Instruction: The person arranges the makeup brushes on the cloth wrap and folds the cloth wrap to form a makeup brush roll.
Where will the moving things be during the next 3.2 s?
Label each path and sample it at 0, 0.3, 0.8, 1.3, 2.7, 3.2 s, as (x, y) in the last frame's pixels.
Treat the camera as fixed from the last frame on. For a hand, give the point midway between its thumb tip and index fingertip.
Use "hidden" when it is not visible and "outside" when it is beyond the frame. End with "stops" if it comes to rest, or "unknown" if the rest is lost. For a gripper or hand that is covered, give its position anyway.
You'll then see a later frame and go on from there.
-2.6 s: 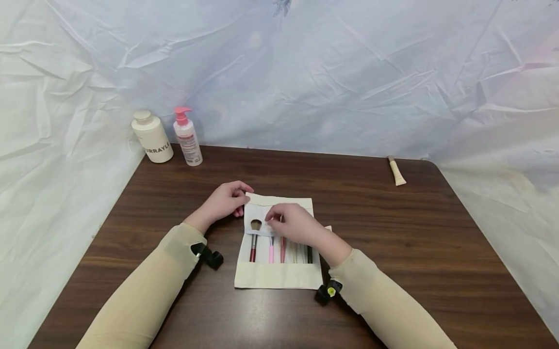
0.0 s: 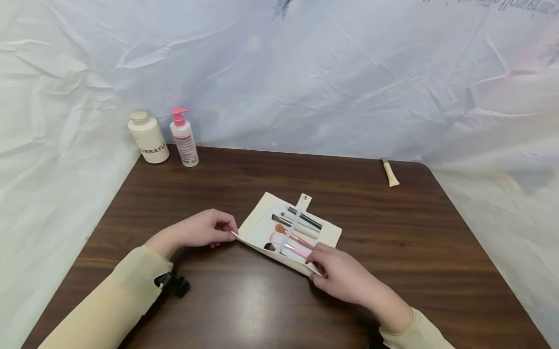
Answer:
left hand: (235, 241) (240, 257) (245, 256) (251, 249) (250, 238) unknown
right hand: (313, 272) (326, 267) (332, 258) (330, 244) (331, 242) unknown

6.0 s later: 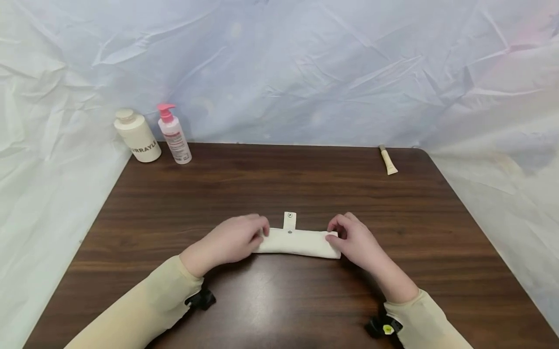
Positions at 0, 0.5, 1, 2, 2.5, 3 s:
left hand: (264, 238) (277, 246) stops
right hand: (330, 238) (306, 240) (292, 217) (291, 233) (291, 237) unknown

